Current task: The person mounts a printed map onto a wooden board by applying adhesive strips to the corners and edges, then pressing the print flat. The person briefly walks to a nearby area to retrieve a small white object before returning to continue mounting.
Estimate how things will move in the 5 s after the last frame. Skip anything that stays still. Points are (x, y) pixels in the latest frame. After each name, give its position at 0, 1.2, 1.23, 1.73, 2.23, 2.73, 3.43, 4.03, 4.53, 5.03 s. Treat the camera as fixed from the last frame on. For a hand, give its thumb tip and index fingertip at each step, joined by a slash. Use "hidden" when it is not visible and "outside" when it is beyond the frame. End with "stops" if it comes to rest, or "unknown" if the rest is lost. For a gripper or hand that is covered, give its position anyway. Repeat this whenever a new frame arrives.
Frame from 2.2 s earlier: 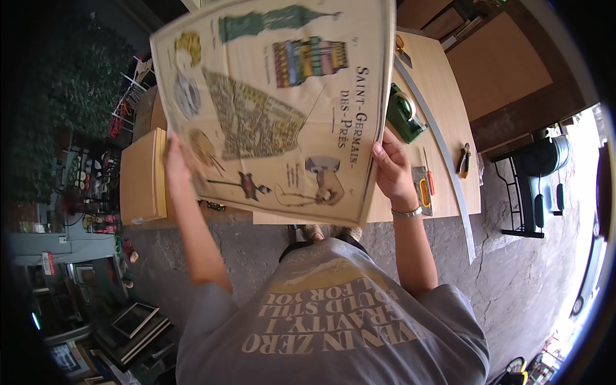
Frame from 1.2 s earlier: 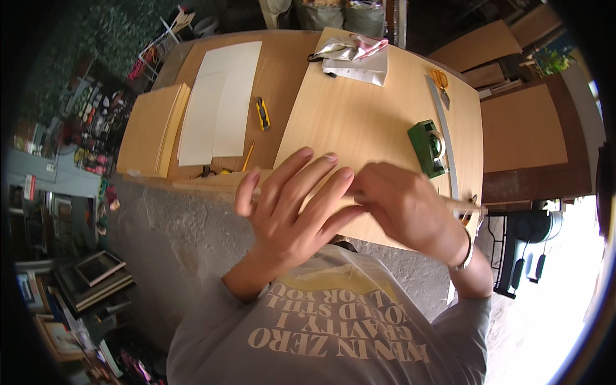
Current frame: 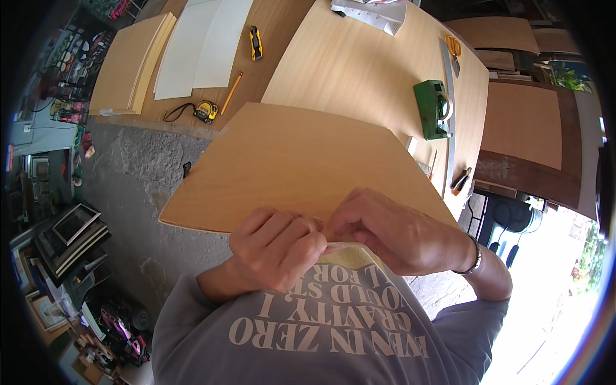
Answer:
illustrated map print on wooden board: (306, 171) (347, 137) (347, 136) (368, 101) (382, 92) (368, 95) (358, 97) (361, 94) (354, 87) (347, 78)
left hand: (333, 237)/(313, 238) (374, 156)/(361, 125) (375, 154)/(360, 122) (394, 114)/(383, 74) (408, 63)/(398, 51) (406, 66)/(391, 55) (402, 70)/(385, 61) (400, 58)/(394, 47) (394, 42)/(387, 32) (396, 34)/(388, 28)
right hand: (355, 236)/(345, 230) (401, 140)/(400, 140) (400, 137)/(401, 139) (432, 85)/(435, 82) (432, 61)/(433, 47) (423, 73)/(426, 74) (416, 72)/(420, 77) (419, 66)/(420, 66) (411, 47)/(410, 37) (450, 39)/(445, 30)

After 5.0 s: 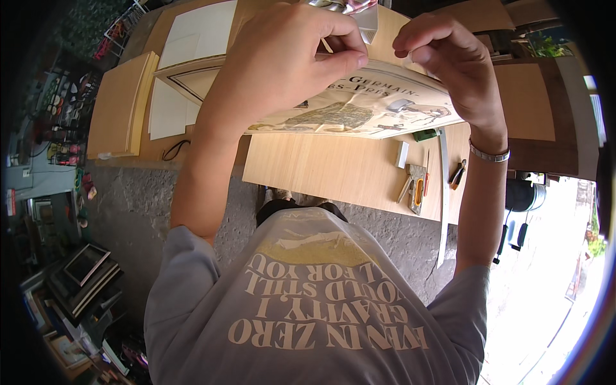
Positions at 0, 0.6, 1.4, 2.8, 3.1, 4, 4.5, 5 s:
left hand: (364, 60)/(356, 54) (382, 60)/(375, 38) (371, 47)/(361, 39) (364, 44)/(363, 35) (359, 43)/(355, 34) (362, 38)/(355, 35) (368, 39)/(358, 33) (372, 38)/(358, 34)
right hand: (416, 54)/(410, 46) (401, 50)/(388, 8) (396, 51)/(393, 30) (376, 54)/(387, 32) (385, 53)/(394, 34) (365, 48)/(379, 31) (395, 48)/(397, 41) (391, 38)/(401, 41)

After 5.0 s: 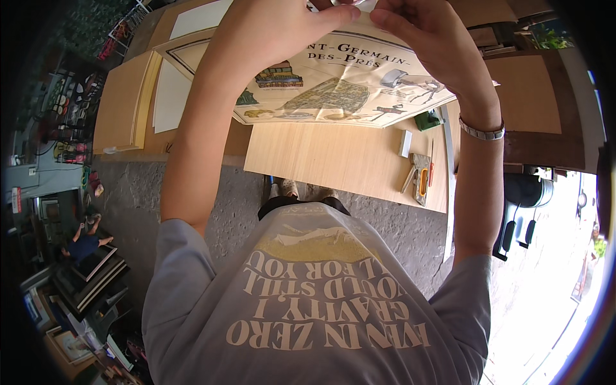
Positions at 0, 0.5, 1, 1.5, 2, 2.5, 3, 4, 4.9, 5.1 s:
illustrated map print on wooden board: (325, 93) (325, 93) (325, 94) (324, 95) (324, 93) (318, 92) (324, 87) (283, 89) (317, 93) (315, 116)
left hand: (358, 14)/(344, 12) (352, 14)/(338, 16) (353, 19)/(340, 19) (359, 28)/(346, 17) (358, 35)/(350, 22) (349, 31)/(341, 21) (342, 20)/(332, 7) (184, 125)/(191, 118) (232, 114)/(237, 114) (242, 115)/(238, 115)
right hand: (378, 15)/(390, 19) (374, 17)/(386, 22) (374, 20)/(388, 26) (378, 22)/(390, 21) (372, 22)/(388, 25) (373, 34)/(381, 26) (371, 10)/(384, 6) (399, 99)/(395, 99) (424, 95)/(419, 98) (402, 131)/(397, 133)

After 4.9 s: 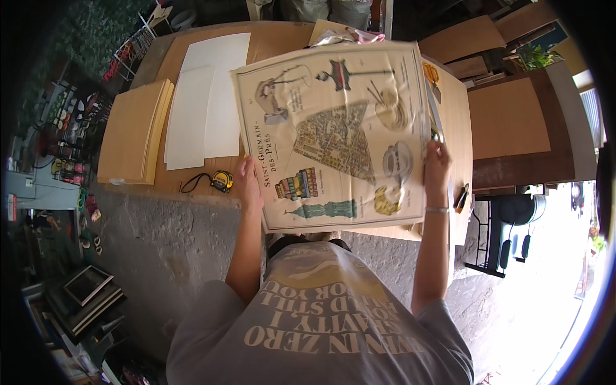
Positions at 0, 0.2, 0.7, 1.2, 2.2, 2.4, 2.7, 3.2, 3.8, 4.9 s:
illustrated map print on wooden board: (335, 142) (328, 162) (323, 174) (322, 177) (342, 128) (357, 134) (375, 139) (407, 153) (371, 139) (346, 141)
left hand: (249, 158)/(253, 157) (258, 159)/(252, 158) (331, 172)/(330, 151) (260, 128)/(252, 125) (215, 83)/(216, 80) (205, 84)/(205, 81) (405, 118)/(409, 96) (452, 115)/(448, 108) (418, 72)/(414, 62) (353, 55)/(350, 53)
right hand: (430, 142)/(425, 144) (407, 173)/(402, 175) (339, 173)/(344, 155) (383, 151)/(390, 143) (461, 135)/(456, 124) (474, 140)/(471, 129) (478, 139)/(478, 128) (476, 128)/(474, 123) (470, 115)/(465, 110) (418, 79)/(417, 76)

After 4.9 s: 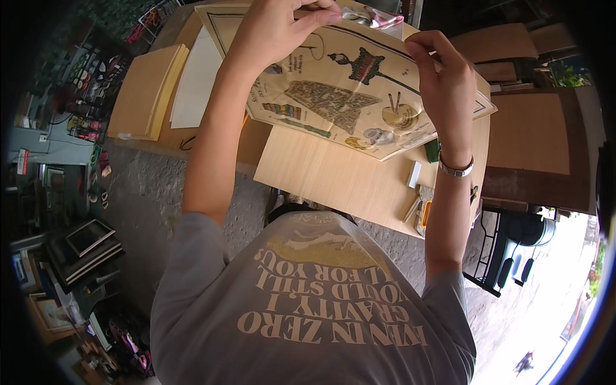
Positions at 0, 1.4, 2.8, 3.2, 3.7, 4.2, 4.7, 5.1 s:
illustrated map print on wooden board: (325, 102) (330, 145) stops
left hand: (336, 14)/(335, 13) (301, 137)/(294, 123) (308, 100)/(306, 81) (311, 103)/(311, 86) (289, 96)/(288, 79) (327, 109)/(321, 87) (278, 138)/(273, 119) (249, 142)/(245, 133)
right hand: (410, 42)/(411, 42) (378, 169)/(388, 159) (365, 113)/(373, 98) (362, 113)/(372, 98) (381, 117)/(392, 105) (357, 118)/(364, 102) (384, 146)/(395, 133) (390, 167)/(403, 154)

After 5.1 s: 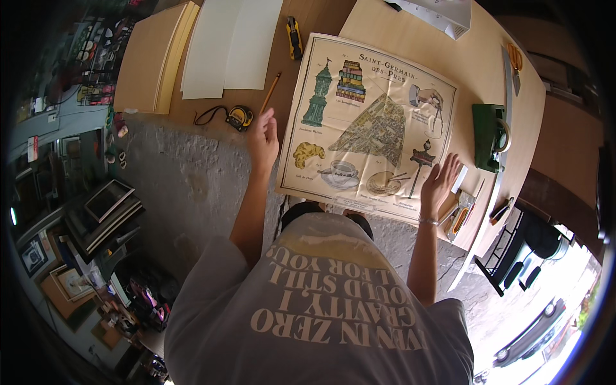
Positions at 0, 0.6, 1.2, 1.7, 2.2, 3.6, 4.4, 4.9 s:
illustrated map print on wooden board: (372, 130) (373, 128) (370, 131) (369, 130) (369, 129) (393, 97) (433, 138) (420, 128)
left hand: (276, 118)/(271, 106) (292, 118)/(290, 108) (285, 129)/(285, 121) (280, 113)/(277, 101) (284, 115)/(286, 109) outside (438, 27)/outside (471, 12)/outside
right hand: (435, 163)/(451, 152) (407, 174)/(426, 161) (406, 173)/(424, 161) (432, 169)/(445, 162) (438, 156)/(441, 155) (473, 166)/(472, 164) (491, 182)/(486, 178) (497, 161)/(496, 152)

